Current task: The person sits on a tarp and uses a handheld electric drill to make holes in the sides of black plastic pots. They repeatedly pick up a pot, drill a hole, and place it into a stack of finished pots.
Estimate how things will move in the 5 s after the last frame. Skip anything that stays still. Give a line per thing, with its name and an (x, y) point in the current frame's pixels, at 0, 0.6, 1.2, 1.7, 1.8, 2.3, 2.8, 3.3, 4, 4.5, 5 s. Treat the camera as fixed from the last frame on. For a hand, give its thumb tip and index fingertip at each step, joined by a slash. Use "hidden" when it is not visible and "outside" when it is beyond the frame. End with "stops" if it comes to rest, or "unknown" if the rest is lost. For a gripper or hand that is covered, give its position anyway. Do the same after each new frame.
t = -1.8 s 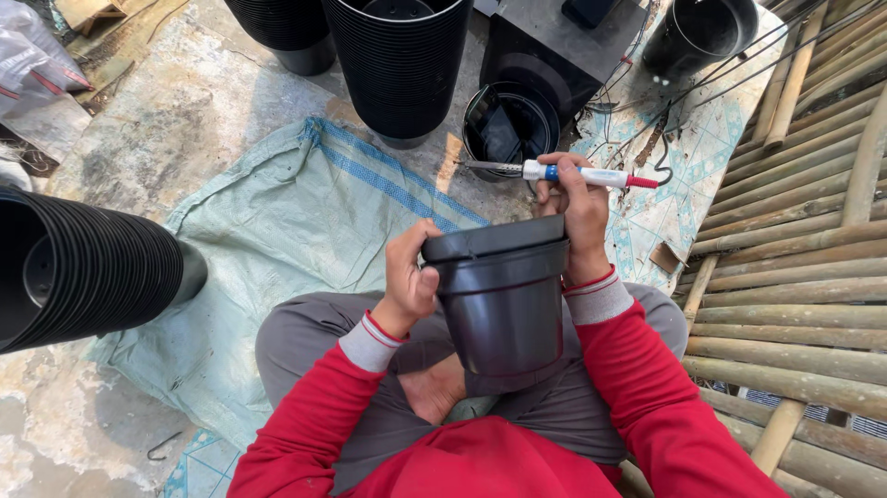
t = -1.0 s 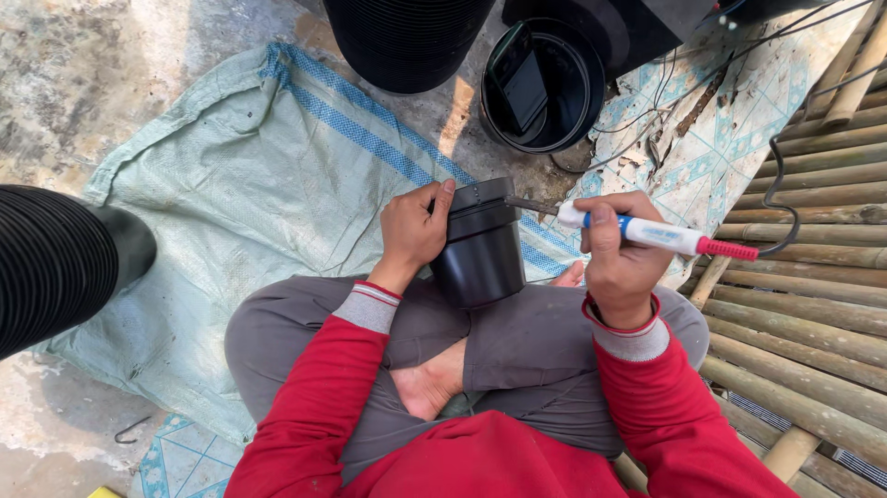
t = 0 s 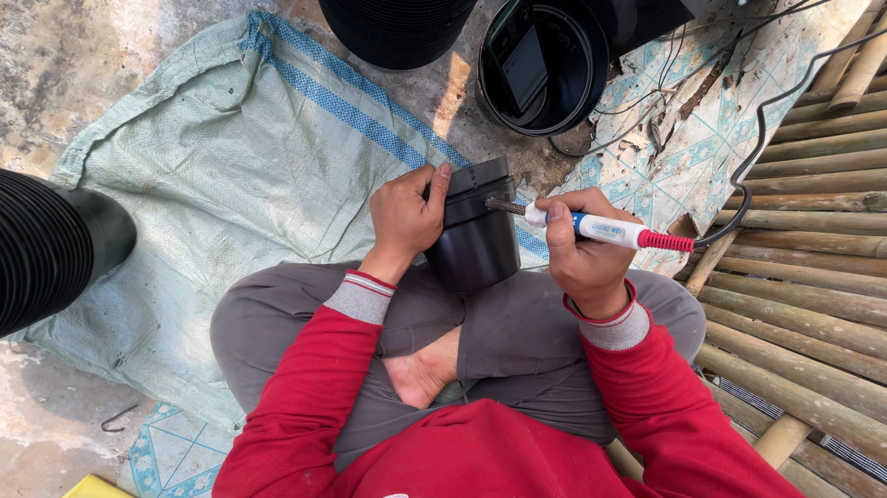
black plastic pot: (473, 227) (473, 228) (473, 228) (471, 228) (470, 227) (476, 226) (485, 244) (469, 250) (458, 234) stops
white and blue soldering iron with red end: (588, 225) (579, 223) (560, 219) (556, 219) (554, 219) (574, 242) (599, 157) (612, 190) (563, 233) (554, 228) (546, 216)
left hand: (448, 166)/(435, 198) (452, 167)/(434, 203) (450, 165)/(433, 200) (448, 166)/(434, 200) (447, 167)/(434, 199) (439, 163)/(430, 191) (379, 173)/(412, 156) (440, 186)/(424, 215) (436, 162)/(424, 193) stops
right hand: (555, 203)/(546, 205) (547, 202)/(542, 206) (529, 199)/(526, 206) (524, 198)/(521, 205) (523, 199)/(520, 205) (549, 217)/(543, 220) (600, 139)/(566, 138) (577, 172)/(568, 165) (530, 211)/(525, 215) (520, 209)/(518, 216) (509, 200)/(510, 209)

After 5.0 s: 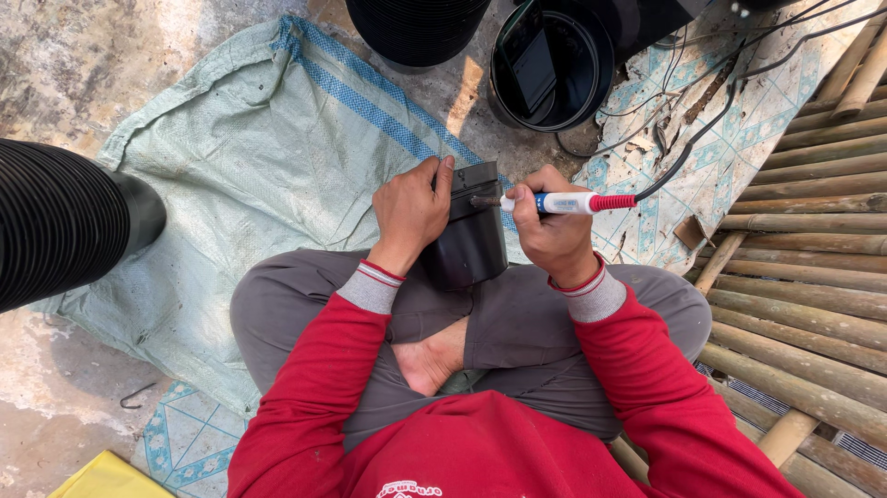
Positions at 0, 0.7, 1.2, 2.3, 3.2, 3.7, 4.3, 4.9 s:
black plastic pot: (466, 228) (465, 227) (467, 227) (501, 246) (473, 224) stops
white and blue soldering iron with red end: (552, 203) (542, 204) (544, 219) (608, 160) (571, 215) (561, 206) (551, 207) (540, 212)
left hand: (451, 159)/(440, 191) (451, 159)/(440, 190) (453, 160)/(439, 189) (465, 182)/(454, 203) (457, 156)/(447, 185) stops
right hand: (517, 187)/(518, 197) (509, 189)/(509, 198) (520, 200)/(519, 206) (584, 144)/(577, 136) (540, 197)/(539, 201) (529, 191)/(531, 196) (518, 193)/(522, 200) (509, 195)/(513, 202)

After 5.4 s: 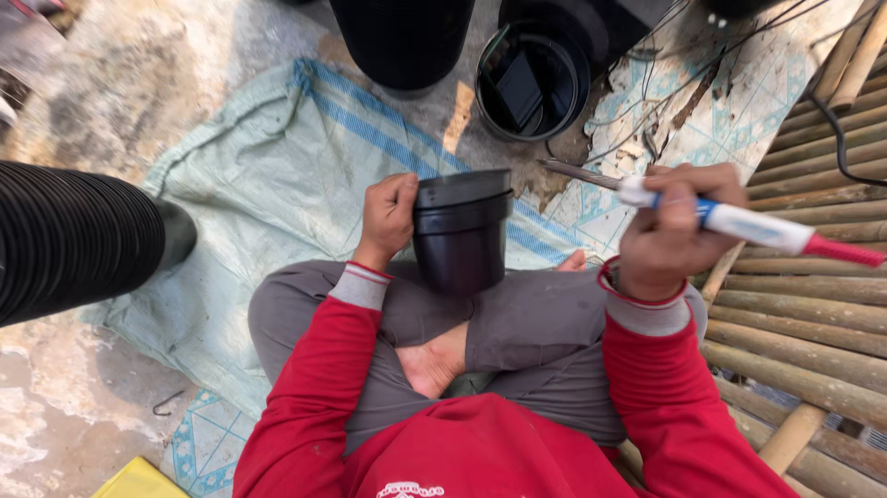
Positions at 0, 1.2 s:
black plastic pot: (462, 231) outside
white and blue soldering iron with red end: (707, 214) (730, 126)
left hand: (411, 172)/(411, 194) outside
right hand: (675, 185)/(659, 189) (740, 103)/(726, 122)

